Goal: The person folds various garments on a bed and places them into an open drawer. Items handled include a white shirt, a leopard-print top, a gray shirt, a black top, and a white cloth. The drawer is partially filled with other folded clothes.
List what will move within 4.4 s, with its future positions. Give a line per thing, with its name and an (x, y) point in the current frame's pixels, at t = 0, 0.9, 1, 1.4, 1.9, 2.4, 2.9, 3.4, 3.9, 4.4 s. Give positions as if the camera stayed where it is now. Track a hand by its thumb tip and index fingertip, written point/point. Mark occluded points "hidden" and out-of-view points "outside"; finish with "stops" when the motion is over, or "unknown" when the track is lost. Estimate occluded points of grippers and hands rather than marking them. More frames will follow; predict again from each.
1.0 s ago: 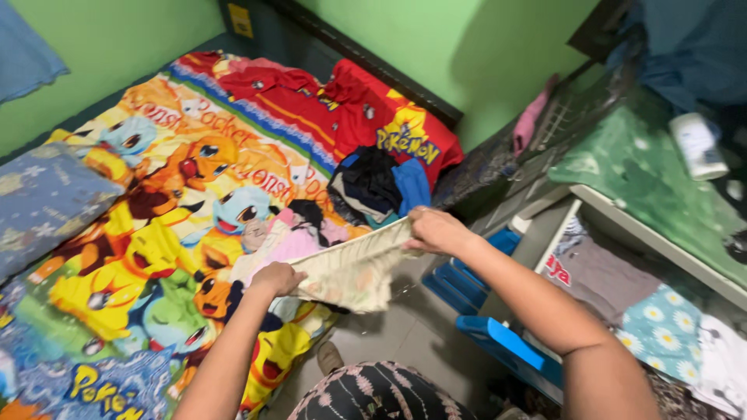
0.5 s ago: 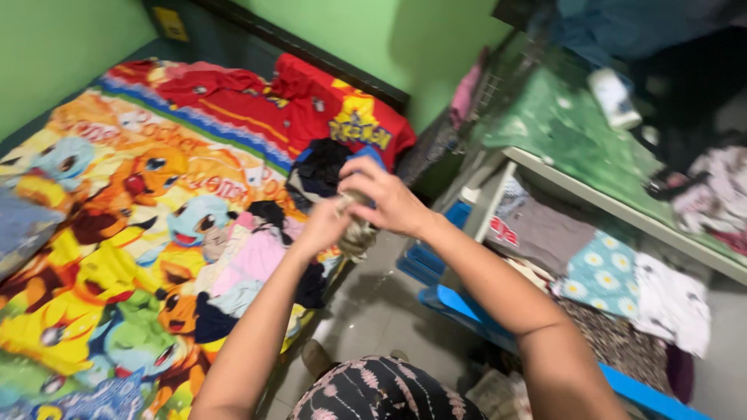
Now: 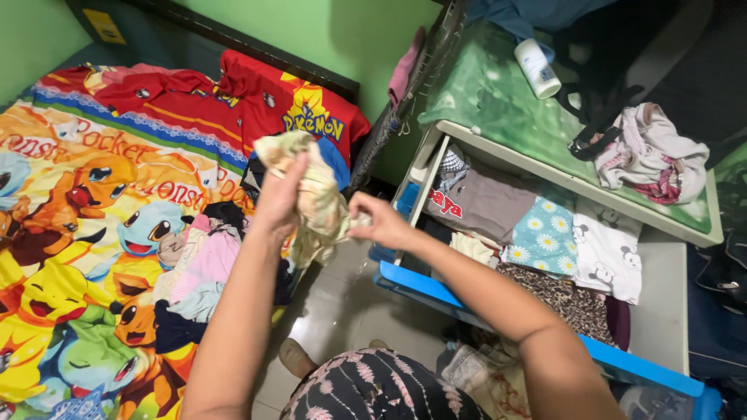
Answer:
cream-colored small garment: (313, 198) (430, 236) (426, 239) (456, 216) (475, 231) (492, 239) (472, 271) (463, 285) (466, 281) (471, 282)
left hand: (303, 155)/(311, 152) (402, 245)/(419, 236) (395, 239)/(417, 228) (463, 207)/(464, 179) (477, 201)/(461, 193) (485, 226)/(485, 236) (453, 270)/(451, 259) (424, 294)/(425, 280) (427, 301)/(427, 299) (431, 291)/(433, 287)
right hand: (346, 235)/(351, 215) (480, 203)/(476, 197) (483, 204)/(479, 203) (465, 226)/(467, 208) (491, 209)/(499, 195) (500, 224)/(490, 218) (479, 271)/(478, 252) (460, 284)/(457, 280) (480, 310)/(467, 284) (463, 271)/(447, 253)

